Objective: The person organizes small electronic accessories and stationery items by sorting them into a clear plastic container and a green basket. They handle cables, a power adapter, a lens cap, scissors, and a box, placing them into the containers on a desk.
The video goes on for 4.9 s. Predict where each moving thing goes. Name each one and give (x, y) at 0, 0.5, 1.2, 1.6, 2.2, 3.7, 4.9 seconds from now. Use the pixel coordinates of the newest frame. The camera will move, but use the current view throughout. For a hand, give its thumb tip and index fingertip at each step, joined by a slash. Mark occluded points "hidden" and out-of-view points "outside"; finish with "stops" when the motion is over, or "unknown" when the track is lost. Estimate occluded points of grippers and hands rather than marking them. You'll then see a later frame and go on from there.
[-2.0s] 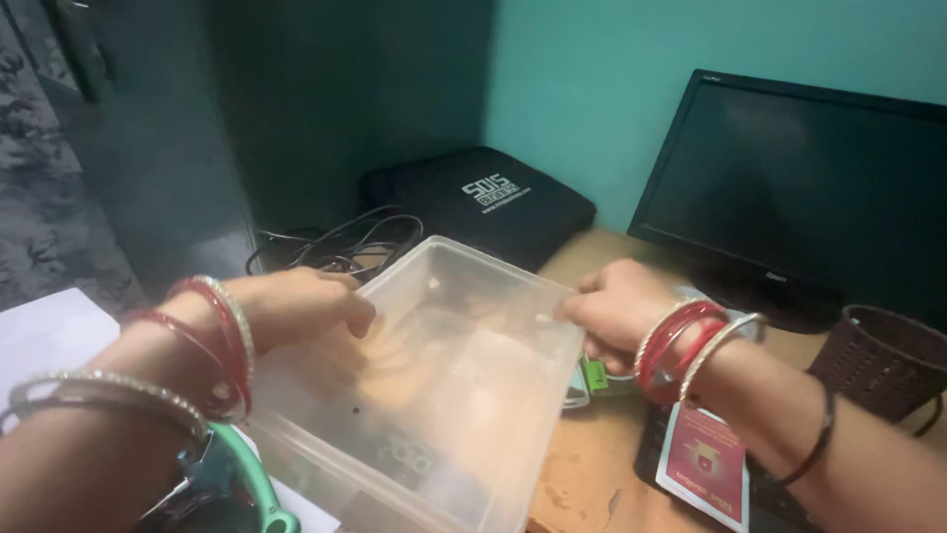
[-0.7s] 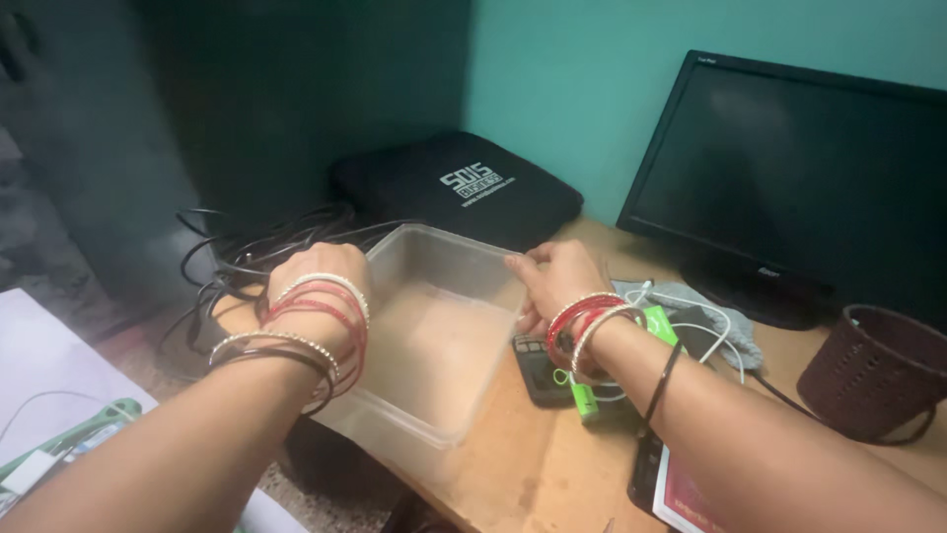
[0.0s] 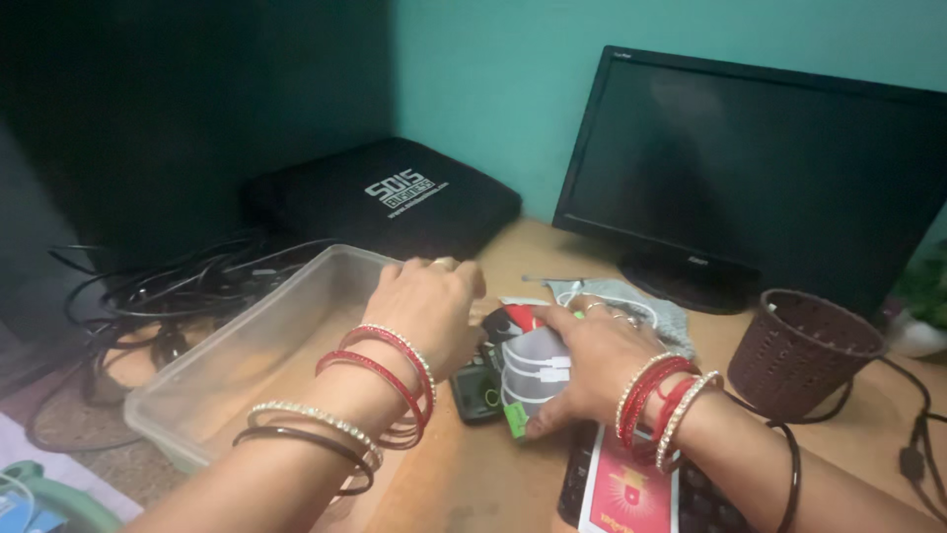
green and grey cable box: (540, 373) (504, 251) (381, 357) (392, 348) stops
round black and red case: (511, 323) (511, 323) (511, 323) (511, 323) (542, 347) (595, 227) (292, 406)
left hand: (479, 330)/(477, 287) (408, 241)/(387, 233) (349, 394)/(346, 371) (409, 310)/(393, 291) (507, 334)/(515, 308) (610, 388)/(609, 373) (256, 389)/(259, 365)
right hand: (529, 437)/(536, 306) (520, 223)/(545, 197) (368, 325)/(372, 313) (466, 274)/(463, 260) (552, 348)/(543, 334) (610, 232)/(611, 191) (313, 406)/(295, 361)

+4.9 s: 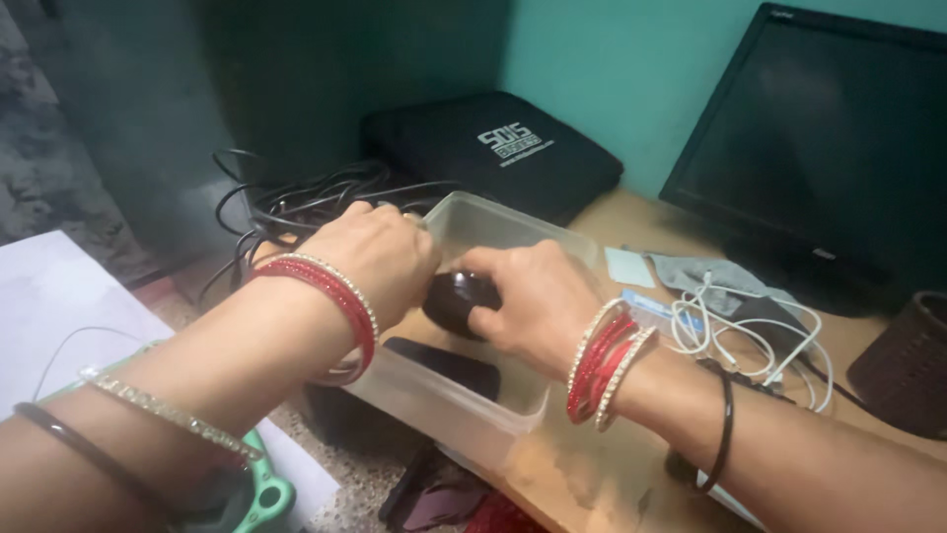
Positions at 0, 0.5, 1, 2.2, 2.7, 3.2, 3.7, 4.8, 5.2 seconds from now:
round black and red case: (462, 302) (431, 322) (441, 325) stops
white USB cable: (713, 318) (713, 318) (713, 318) (672, 326) (696, 204) (634, 113) (684, 190) (676, 255) (552, 167)
left hand: (410, 290)/(411, 270) (402, 288)/(437, 269) (497, 252)/(502, 230) (656, 315)/(680, 306) (676, 147)/(663, 195) (705, 129)/(703, 84) (676, 160)/(697, 197) (681, 200)/(678, 231) (627, 110)/(644, 110)
right hand: (467, 311)/(450, 269) (450, 355)/(453, 335) (507, 280)/(497, 259) (723, 335)/(714, 292) (797, 250)/(791, 247) (739, 277)/(707, 265) (797, 239)/(779, 234) (765, 238)/(744, 257) (707, 325)/(694, 329)

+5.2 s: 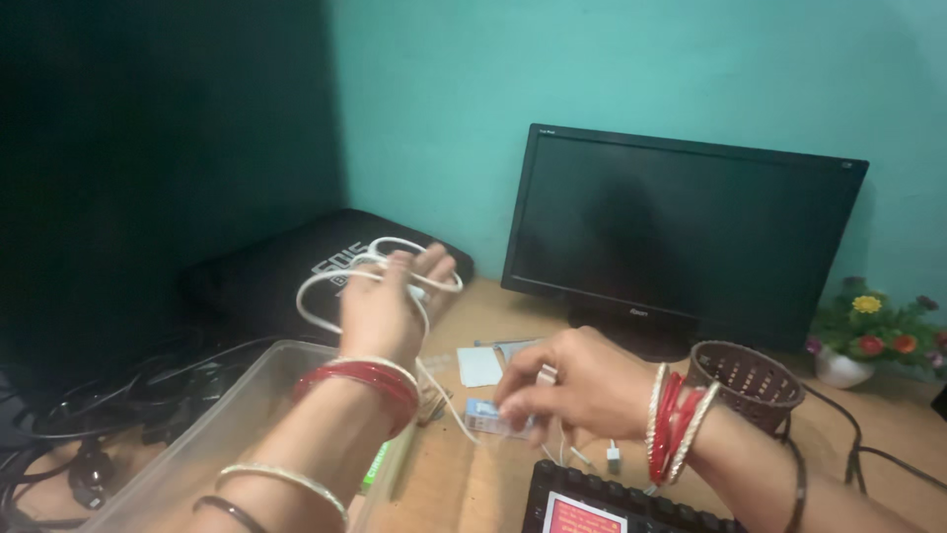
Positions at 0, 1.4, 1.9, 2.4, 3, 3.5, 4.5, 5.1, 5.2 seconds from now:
white USB cable: (377, 289) (379, 329) (314, 391) (315, 430) (310, 420) (308, 400) (349, 414) stops
white USB cable: (589, 449) (589, 449) (589, 449) (589, 449) (589, 449) (589, 449) (589, 449) (621, 391) (617, 385)
left hand: (399, 247)/(417, 241) (363, 288)/(362, 308) (284, 350)/(268, 354) (294, 383)/(286, 361) (285, 407)/(303, 376) (331, 508)/(317, 372) (546, 400)/(526, 350) (572, 397)/(559, 387) (565, 383)/(564, 376)
right hand: (512, 404)/(510, 408) (410, 329)/(392, 301) (322, 373)/(318, 341) (345, 412)/(351, 401) (297, 464)/(353, 427) (349, 429)/(359, 409) (583, 370)/(577, 358) (620, 393)/(593, 375) (616, 388)/(604, 381)

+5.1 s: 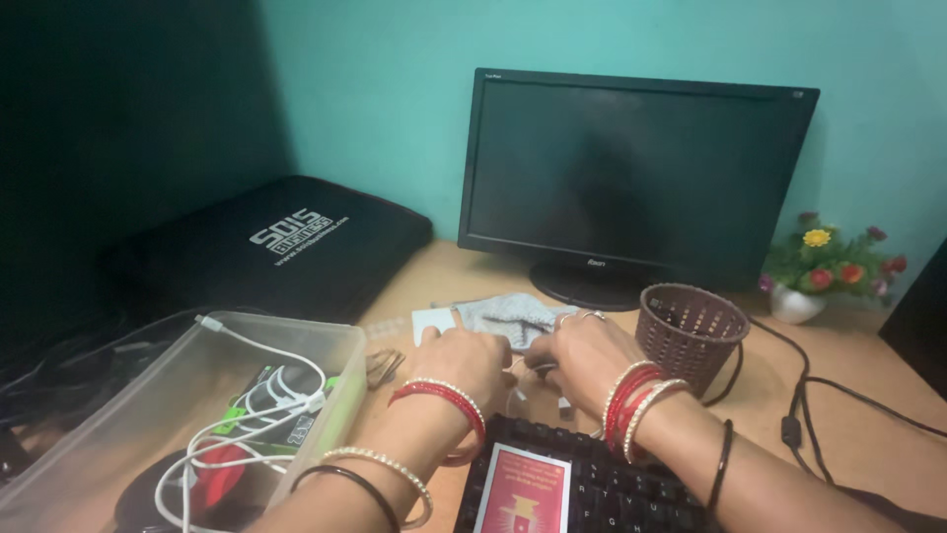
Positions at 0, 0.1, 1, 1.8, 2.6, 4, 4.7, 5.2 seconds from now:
white USB cable: (533, 388) (529, 381) (472, 345) (410, 409) (305, 291) (85, 316) (179, 414) (245, 402)
dark grey power adapter: hidden hidden (517, 448) (490, 430) stops
left hand: (507, 382)/(496, 370) (500, 367)/(502, 359) (412, 267)/(448, 280) (402, 294)/(414, 309) (215, 217)/(253, 204) (239, 212)/(284, 227) (283, 330)/(295, 384) (271, 312)/(268, 327)
right hand: (557, 376)/(531, 357) (553, 371)/(542, 364) (500, 242)/(492, 237) (448, 323)/(451, 334) (387, 361)/(392, 359) (379, 382)/(357, 378) (264, 383)/(251, 352) (285, 333)/(279, 323)

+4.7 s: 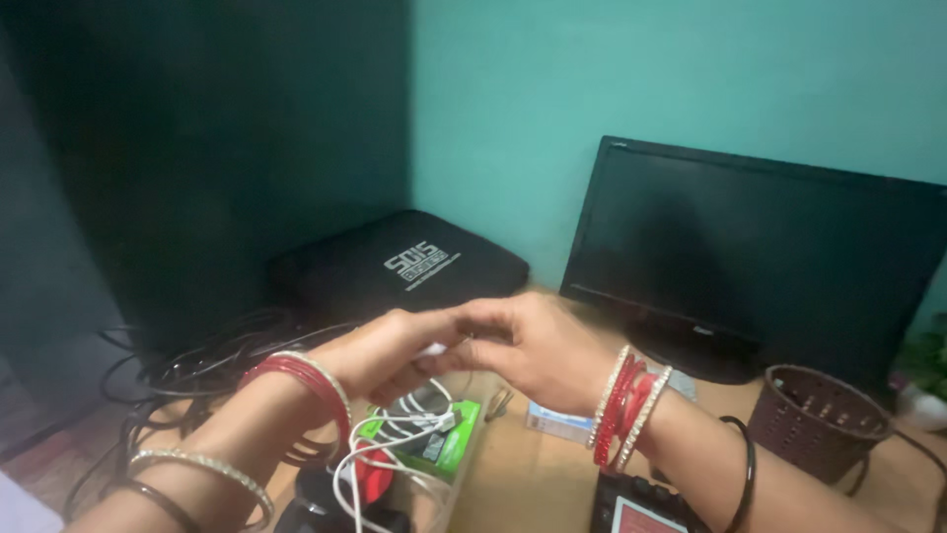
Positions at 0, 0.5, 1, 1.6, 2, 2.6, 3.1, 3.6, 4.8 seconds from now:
white USB cable: (392, 444) (392, 444) (392, 444) (392, 444) (436, 390) (439, 385) (436, 392) (437, 391) (424, 376)
white USB cable: (436, 355) (442, 364) (438, 367) (434, 390) (436, 373) (435, 371) (433, 385) (438, 386) (428, 381)
left hand: (450, 321)/(451, 368) (432, 306)/(422, 319) (444, 391)/(455, 350) (374, 468)/(407, 446) (413, 380)/(419, 385) (413, 350)/(421, 344) (424, 369)/(419, 375) (443, 430)/(441, 373) (396, 465)/(438, 352)
right hand: (448, 357)/(434, 332) (449, 324)/(440, 316) (466, 353)/(478, 354) (465, 370)/(479, 370) (444, 335)/(459, 331) (453, 357)/(453, 334) (461, 360)/(464, 364) (455, 375)/(466, 369) (433, 417)/(470, 401)

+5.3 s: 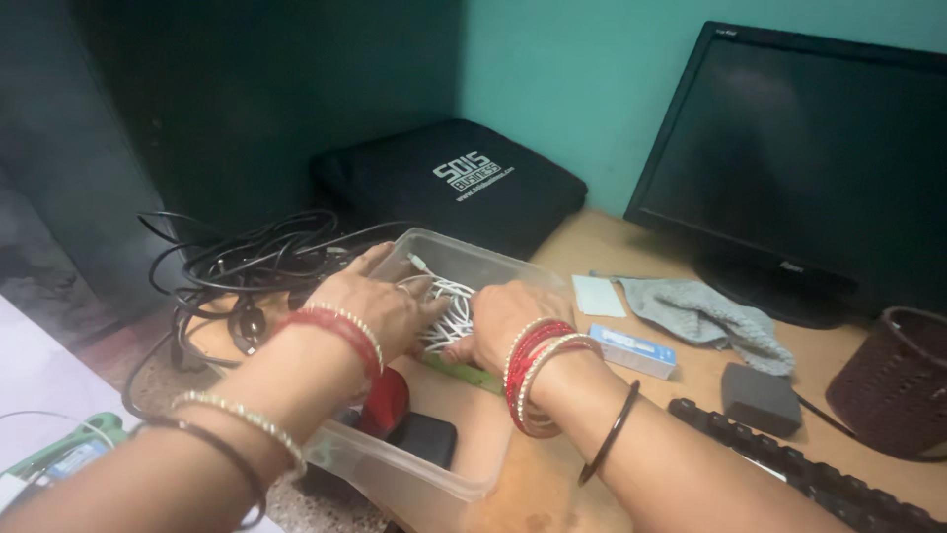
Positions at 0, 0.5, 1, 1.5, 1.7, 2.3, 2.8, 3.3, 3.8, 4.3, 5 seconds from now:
white USB cable: (451, 318) (448, 314) (457, 313) (441, 337) stops
small blue and clear box: (633, 351) (633, 351) (633, 351) (633, 351) (633, 351) (633, 345) (579, 260) (449, 343) (430, 388) (436, 397) (472, 409)
left hand: (418, 337)/(449, 298) (428, 313)/(441, 301) (433, 328)/(441, 310) (512, 301)/(532, 265) (596, 333)/(614, 306) (578, 324)/(607, 293) (479, 320)/(469, 295) (392, 374)/(386, 340) (374, 368)/(388, 369) (385, 361)/(394, 371) (567, 313)/(563, 273)
right hand: (446, 356)/(492, 340) (450, 354)/(498, 336) (453, 349)/(503, 328) (590, 291)/(597, 280) (649, 361)/(646, 326) (659, 351)/(651, 326) (610, 265)/(607, 234) (471, 343)/(493, 316) (469, 372)/(473, 360) (452, 408)/(468, 392) (607, 298)/(599, 285)

